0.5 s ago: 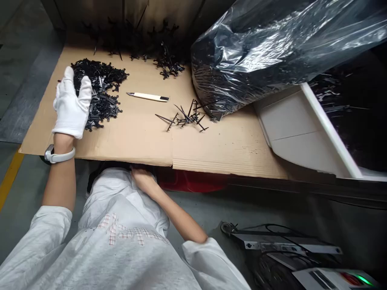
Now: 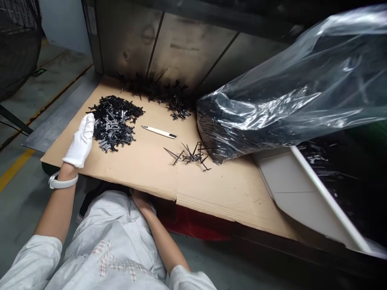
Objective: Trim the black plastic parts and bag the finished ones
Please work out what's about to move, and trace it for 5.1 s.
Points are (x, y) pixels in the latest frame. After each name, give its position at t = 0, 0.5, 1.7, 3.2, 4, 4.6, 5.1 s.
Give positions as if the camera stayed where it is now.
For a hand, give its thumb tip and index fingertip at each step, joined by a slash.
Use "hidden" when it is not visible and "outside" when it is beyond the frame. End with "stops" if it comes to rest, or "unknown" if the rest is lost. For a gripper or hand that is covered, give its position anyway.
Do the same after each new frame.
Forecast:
black plastic sprue with parts: hidden (119, 139) (128, 143) (169, 144) hidden hidden hidden
black plastic sprue with parts: hidden hidden hidden (142, 85) (135, 90) (138, 82) (123, 126)
left hand: (89, 119)/(92, 113) (86, 128)/(93, 135) (115, 125)/(120, 137) (122, 116)/(120, 127) (104, 110)/(106, 109) (101, 114)/(106, 114) (120, 116)/(124, 120)

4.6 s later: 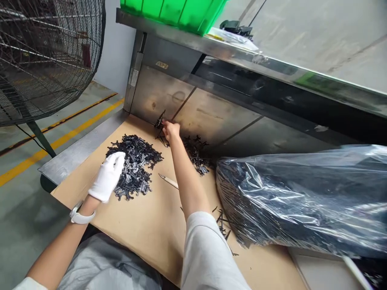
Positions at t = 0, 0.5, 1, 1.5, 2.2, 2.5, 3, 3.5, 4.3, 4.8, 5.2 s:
black plastic sprue with parts: (161, 128) (145, 185) (158, 193) (157, 198) (154, 202) (206, 232) hidden hidden hidden hidden hidden
black plastic sprue with parts: hidden hidden (164, 130) (164, 130) (164, 130) (164, 130) (164, 130) (164, 130) (160, 130) (148, 161) (142, 189)
left hand: (122, 157)/(125, 155) (141, 165)/(143, 168) unknown
right hand: (160, 118)/(160, 119) (146, 179)/(142, 178) (166, 184)/(161, 190) (160, 198)/(153, 200) (162, 197)/(153, 201) (202, 213)/(196, 213) (173, 165)/(171, 162) (181, 165)/(179, 167) (150, 133)/(155, 133) (154, 161)/(154, 167) (157, 194)/(157, 199)

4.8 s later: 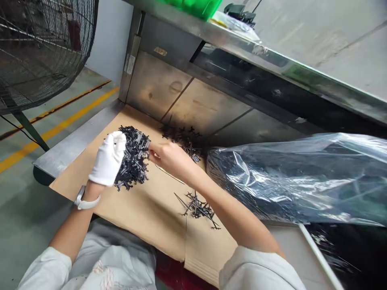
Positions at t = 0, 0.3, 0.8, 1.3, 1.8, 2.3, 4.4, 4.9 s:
black plastic sprue with parts: (147, 151) (143, 178) (145, 178) (156, 178) (156, 171) (144, 170) (142, 153) (174, 170)
left hand: (124, 136)/(124, 137) (137, 157)/(135, 173) (147, 152)/(136, 167) (131, 142)/(129, 152) (130, 140)/(130, 148) (136, 147)/(135, 153) (146, 154)/(142, 158) unknown
right hand: (153, 151)/(153, 157) (157, 182)/(156, 187) (160, 182)/(160, 191) (169, 183)/(170, 192) (166, 176)/(168, 189) (154, 176)/(152, 186) (149, 160)/(140, 160) (181, 159)/(180, 169)

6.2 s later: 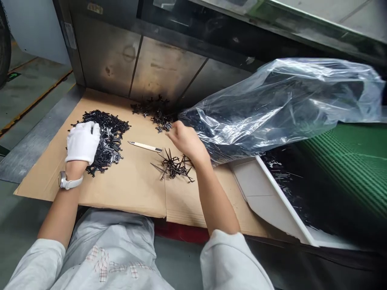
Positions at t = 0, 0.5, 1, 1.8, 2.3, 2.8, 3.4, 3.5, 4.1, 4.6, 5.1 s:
black plastic sprue with parts: (143, 108) (138, 94) (119, 140) (140, 152) (115, 147) (166, 160) hidden hidden hidden hidden hidden
black plastic sprue with parts: hidden hidden hidden hidden hidden (155, 113) (152, 108) (152, 105) (113, 148) (117, 153) (123, 155)
left hand: (97, 125)/(95, 127) (75, 124)/(79, 124) (112, 127)/(116, 136) (97, 122)/(99, 131) (106, 133)/(112, 136) (95, 125)/(96, 134) (89, 126)/(88, 127) (86, 125)/(86, 126) (93, 134)/(105, 136) (92, 122)/(97, 139) (97, 123)/(103, 131)
right hand: (165, 133)/(167, 128) (138, 91)/(139, 92) (125, 135)/(122, 141) (149, 140)/(148, 148) (118, 142)/(119, 152) (168, 153)/(169, 158) (145, 113)/(147, 114) (148, 108)/(149, 110) (118, 145)/(129, 158) (123, 155)/(137, 162) (131, 160)/(130, 167)

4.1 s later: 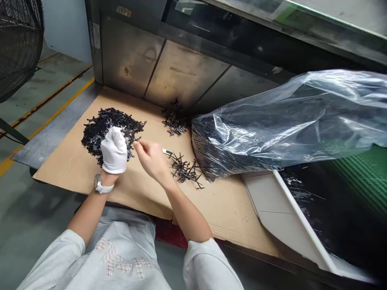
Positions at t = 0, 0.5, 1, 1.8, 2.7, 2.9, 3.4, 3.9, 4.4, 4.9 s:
black plastic sprue with parts: (131, 145) (136, 150) (137, 153) (135, 159) hidden hidden hidden hidden hidden hidden
black plastic sprue with parts: hidden hidden hidden hidden (177, 117) (178, 115) (185, 105) (136, 131) (138, 145) (130, 161)
left hand: (111, 129)/(121, 133) (110, 119)/(113, 135) (114, 119)/(117, 128) (140, 140)/(133, 152) (106, 122)/(104, 119) (101, 120)/(102, 120) (107, 119)/(110, 122) (124, 119)/(127, 125) (116, 118)/(112, 132) (141, 142)/(137, 150)
right hand: (134, 143)/(144, 156) (138, 153)/(152, 161) (143, 159)/(141, 166) (145, 165)/(142, 171) (185, 117)/(184, 114) (182, 115)/(180, 116) (197, 102)/(191, 102) (144, 136)/(138, 142) (152, 145)/(145, 151) (134, 166)/(133, 171)

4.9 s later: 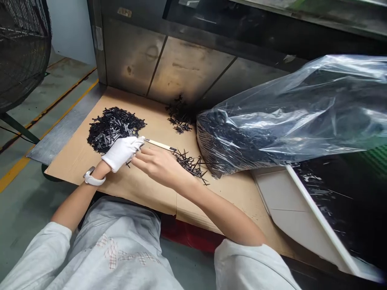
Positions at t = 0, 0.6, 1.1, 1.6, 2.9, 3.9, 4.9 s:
black plastic sprue with parts: (133, 156) (183, 161) hidden hidden hidden hidden hidden
bunch of black plastic sprues: hidden hidden hidden hidden (359, 183) outside (159, 96)
right hand: (136, 160)/(136, 166) (187, 165)/(184, 166) (177, 182)/(193, 154) (338, 196)/(333, 184) (335, 186)/(368, 171) outside (154, 93)/(159, 91)

